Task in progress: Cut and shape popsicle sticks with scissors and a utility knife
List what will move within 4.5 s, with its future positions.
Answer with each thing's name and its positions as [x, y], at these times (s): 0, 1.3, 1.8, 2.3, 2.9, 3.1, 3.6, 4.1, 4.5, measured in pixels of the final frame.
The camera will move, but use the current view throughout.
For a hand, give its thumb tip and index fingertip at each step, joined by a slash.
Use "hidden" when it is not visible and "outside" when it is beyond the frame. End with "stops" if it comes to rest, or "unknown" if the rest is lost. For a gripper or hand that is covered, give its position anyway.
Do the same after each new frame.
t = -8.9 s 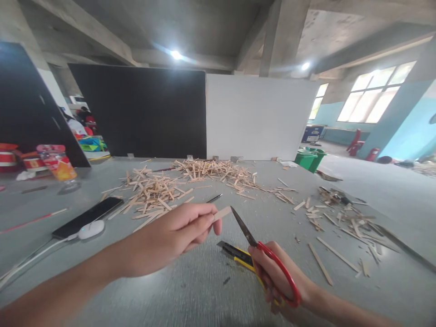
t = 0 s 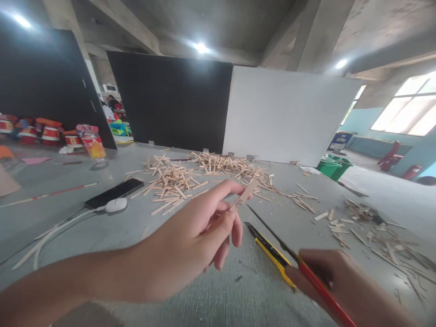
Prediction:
scissors with red and yellow handles: [300, 263] [274, 240] [277, 236] stops
yellow and black utility knife: [274, 256] [266, 257] [315, 241] [315, 282] [310, 297] [310, 297] [309, 299] [306, 295] [308, 294]
wooden popsicle stick: [244, 195] [239, 219] [248, 241] [250, 246] stops
left hand: [238, 211]/[245, 200] [248, 209]/[239, 205] [267, 249]/[254, 245] [263, 253]/[256, 252] [260, 262]/[253, 259] [259, 260]/[254, 258] [259, 262]/[251, 263] [258, 266]/[253, 263] [258, 261]/[252, 259]
right hand: [282, 262]/[312, 289] [277, 244]/[269, 246] [290, 231]/[277, 240] [279, 257]/[270, 242] [272, 269]/[263, 254] [272, 266]/[262, 252] [268, 268]/[260, 254] [263, 260]/[256, 256] [266, 263]/[260, 254]

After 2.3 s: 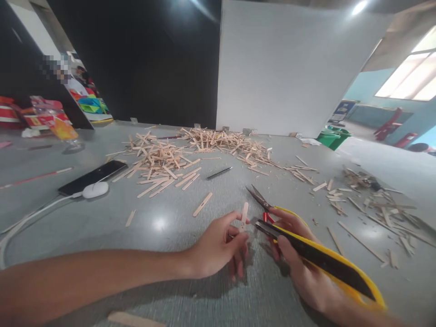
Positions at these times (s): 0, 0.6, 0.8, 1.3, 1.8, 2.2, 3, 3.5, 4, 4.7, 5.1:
yellow and black utility knife: [315, 257] [309, 273] [309, 273] [307, 275] [305, 271] [306, 270] [306, 271] [300, 258] [301, 261] [302, 264] [306, 267]
left hand: [257, 231]/[250, 229] [254, 238]/[247, 235] [253, 237]/[248, 234] [253, 239]/[245, 240] [252, 242]/[246, 239] [252, 238]/[245, 236] [253, 236]/[245, 234] [252, 238]/[244, 241] [253, 240]/[246, 239] [258, 235]/[249, 228] [256, 230]/[250, 227]
right hand: [276, 234]/[266, 218] [267, 245]/[257, 231] [267, 243]/[256, 230] [263, 244]/[253, 232] [257, 238]/[250, 234] [261, 240]/[254, 232] [261, 241]/[254, 231] [256, 232]/[250, 231] unknown

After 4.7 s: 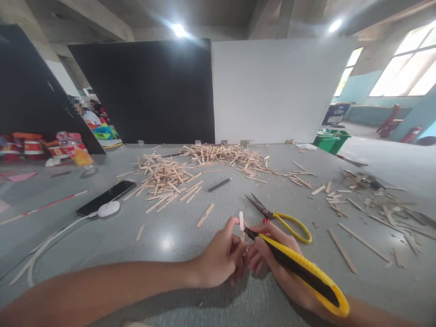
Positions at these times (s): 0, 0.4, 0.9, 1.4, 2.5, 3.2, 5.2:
scissors with red and yellow handles: [273, 215] [273, 215] [273, 215] [273, 215] [273, 215] [273, 215] [280, 222]
yellow and black utility knife: [297, 265] [297, 261] [297, 263] [293, 253] [289, 257] [291, 252] [226, 268]
wooden popsicle stick: [242, 229] [244, 227] [244, 228] [244, 228] [242, 226] [245, 224] [223, 190]
left hand: [255, 240]/[249, 235] [254, 236]/[250, 234] [253, 234]/[246, 235] [253, 237]/[247, 240] [251, 236]/[247, 237] [245, 230]/[247, 231] [214, 175]/[215, 188]
right hand: [254, 238]/[249, 235] [258, 241]/[252, 235] [257, 242]/[251, 235] [256, 234]/[248, 233] [255, 237]/[249, 237] [258, 240]/[251, 235] [302, 235]/[282, 226]

